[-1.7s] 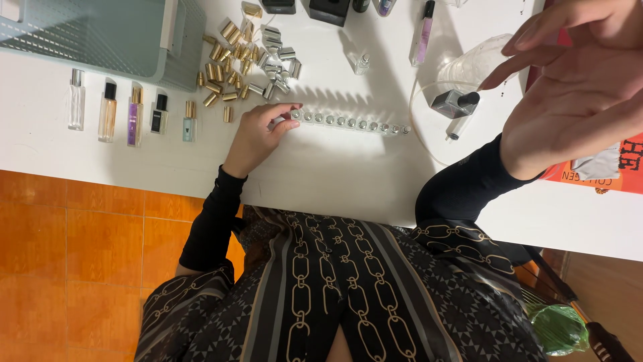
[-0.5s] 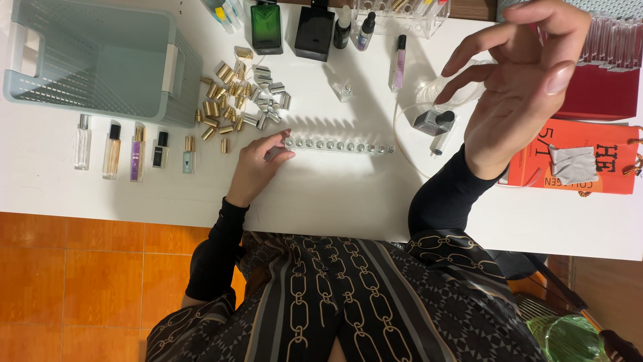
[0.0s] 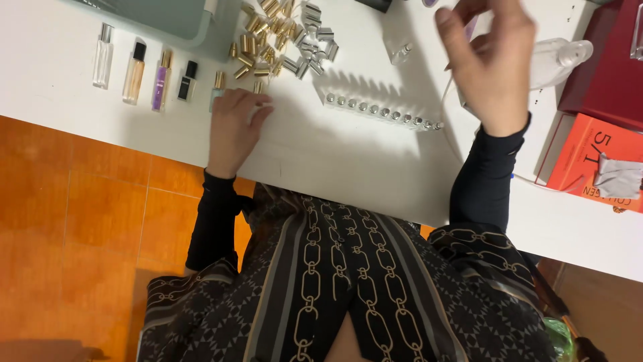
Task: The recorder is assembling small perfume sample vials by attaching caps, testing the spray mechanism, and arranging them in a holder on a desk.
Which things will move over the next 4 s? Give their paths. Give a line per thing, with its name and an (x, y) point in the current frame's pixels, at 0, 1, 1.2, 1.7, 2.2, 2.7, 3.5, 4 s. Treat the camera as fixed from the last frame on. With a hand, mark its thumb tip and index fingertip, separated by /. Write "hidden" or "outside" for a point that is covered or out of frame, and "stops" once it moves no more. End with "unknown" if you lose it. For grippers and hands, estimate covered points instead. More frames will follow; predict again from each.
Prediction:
clear glass spray vial: (401, 54) (436, 41) (457, 33) outside (454, 36) (530, 5) (519, 99) (611, 75)
left hand: (268, 107)/(267, 99) (144, 143)/(116, 137) (156, 123)/(75, 107) (149, 67)/(127, 39) (422, 74)/(434, 34) (359, 59)/(355, 59) outside outside
right hand: (446, 15)/(456, 3) (433, 54)/(445, 39) (445, 44)/(461, 29) outside (477, 51)/outside outside (549, 115)/(530, 103) (620, 85)/(585, 69)

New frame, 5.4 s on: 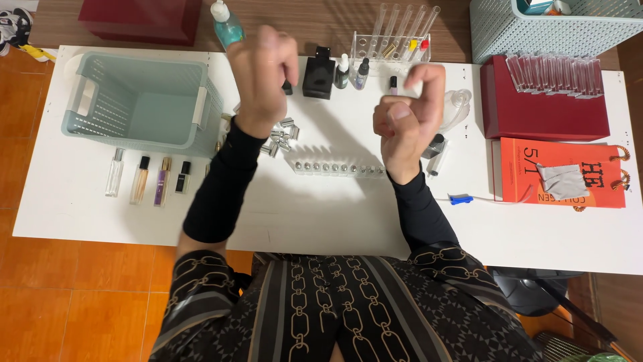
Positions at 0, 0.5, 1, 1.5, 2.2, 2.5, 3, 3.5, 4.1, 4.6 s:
clear glass spray vial: hidden hidden hidden hidden hidden hidden hidden hidden (393, 123) (358, 126)
left hand: (270, 38)/(286, 81) (276, 82)/(294, 19) (114, 49)/(184, 99) (348, 24)/(313, 67) (345, 31)/(312, 60) (272, 6)/(261, 48) (219, 27)/(260, 77) (339, 34)/(310, 66) (208, 61)/(241, 117) (355, 143)/(353, 114)
right hand: (398, 109)/(412, 92) (399, 105)/(413, 93) (383, 114)/(394, 105) (414, 98)/(430, 90) (388, 109)/(404, 99) (405, 106)/(419, 101) (400, 107)/(419, 97) (418, 96)/(438, 89) (401, 111)/(414, 101) (383, 120)/(376, 76)

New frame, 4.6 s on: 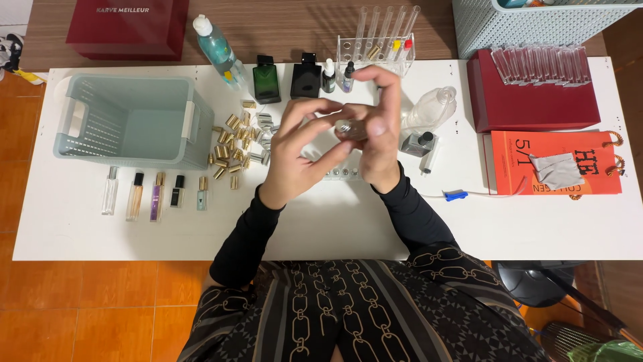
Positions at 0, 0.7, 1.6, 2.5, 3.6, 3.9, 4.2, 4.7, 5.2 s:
clear glass spray vial: (349, 129) (256, 156) (264, 176) (275, 164) (267, 171) (271, 172) (279, 170) (287, 169) (287, 169)
left hand: (347, 146)/(343, 117) (256, 170)/(245, 157) (269, 190)/(260, 178) (275, 182)/(269, 172) (273, 184)/(272, 173) (277, 187)/(276, 175) (281, 188)/(280, 174) (277, 190)/(272, 171) unknown
right hand: (372, 122)/(363, 78) (440, 100)/(412, 67) (604, 101)/(540, 62) (435, 247)/(425, 250) (422, 165)/(421, 166) (411, 167)/(408, 165) (410, 165)/(407, 162) (411, 164)/(408, 161) (364, 145)/(359, 137)

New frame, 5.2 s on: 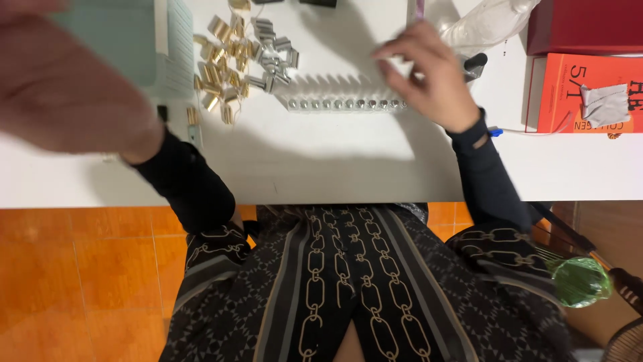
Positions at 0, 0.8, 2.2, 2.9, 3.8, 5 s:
clear glass spray vial: hidden hidden (477, 77) (410, 20) (420, 35) (436, 107)
silver metal cap: hidden (370, 30) hidden outside (438, 8) (440, 106)
right hand: (383, 67)/(379, 54) (375, 47)/(374, 25) (468, 90)/(482, 68) outside (400, 78)/outside (435, 116)/(438, 100)

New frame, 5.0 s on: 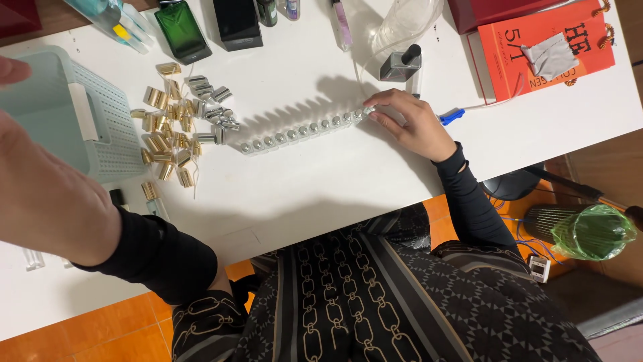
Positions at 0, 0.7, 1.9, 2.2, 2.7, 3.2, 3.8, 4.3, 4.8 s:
clear glass spray vial: (358, 115) (356, 123) (236, 90) (133, 76) outside (119, 77) (223, 54) (268, 73) (267, 73)
silver metal cap: hidden hidden hidden hidden (232, 94) (232, 46) outside (298, 23) (270, 43)
left hand: outside/(28, 96) outside (242, 116)/(196, 44) (190, 77)/(134, 55) (89, 74)/(29, 59) (189, 85)/(143, 44) (258, 82)/(238, 49) (282, 100)/(269, 68) (285, 103)/(273, 75)
right hand: (372, 119)/(369, 104) (363, 129)/(359, 109) (295, 70)/(296, 32) (217, 42)/(206, 17) (245, 104)/(242, 91) (240, 68)/(231, 49) (285, 8)/outside (298, 30)/outside (287, 137)/(250, 7)

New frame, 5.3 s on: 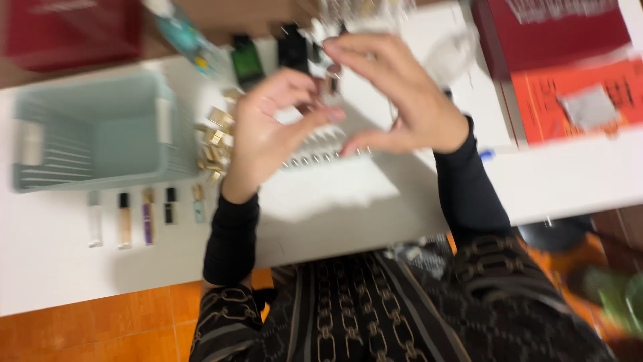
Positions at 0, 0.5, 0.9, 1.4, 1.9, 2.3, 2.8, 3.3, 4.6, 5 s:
clear glass spray vial: (331, 88) (393, 108) (389, 125) (392, 127) (396, 126) (398, 127) (391, 138) stops
clear glass spray vial: (374, 138) (374, 138) (374, 138) (374, 138) (374, 138) (374, 138) (374, 138) (380, 137) (165, 49) (265, 64)
silver metal cap: (333, 77) (402, 103) (392, 123) (394, 125) (398, 124) (400, 124) (393, 136) stops
silver metal cap: hidden hidden hidden hidden hidden hidden hidden hidden (280, 127) (325, 45)
left hand: (338, 119)/(325, 97) (334, 116)/(307, 54) (318, 111)/(287, 54) (316, 112)/(287, 56) (318, 113)/(293, 52) (322, 110)/(291, 51) (299, 112)/(260, 50) (304, 111)/(254, 35) (199, 82)/(171, 62) (279, 92)/(261, 67)
right hand: (334, 145)/(331, 53) (401, 119)/(405, 102) (392, 138)/(388, 123) (387, 143)/(384, 127) (385, 146)/(382, 119) (386, 147)/(383, 128) (381, 153)/(377, 127) (391, 142)/(386, 125) (287, 136)/(286, 127) (333, 55)/(328, 32)

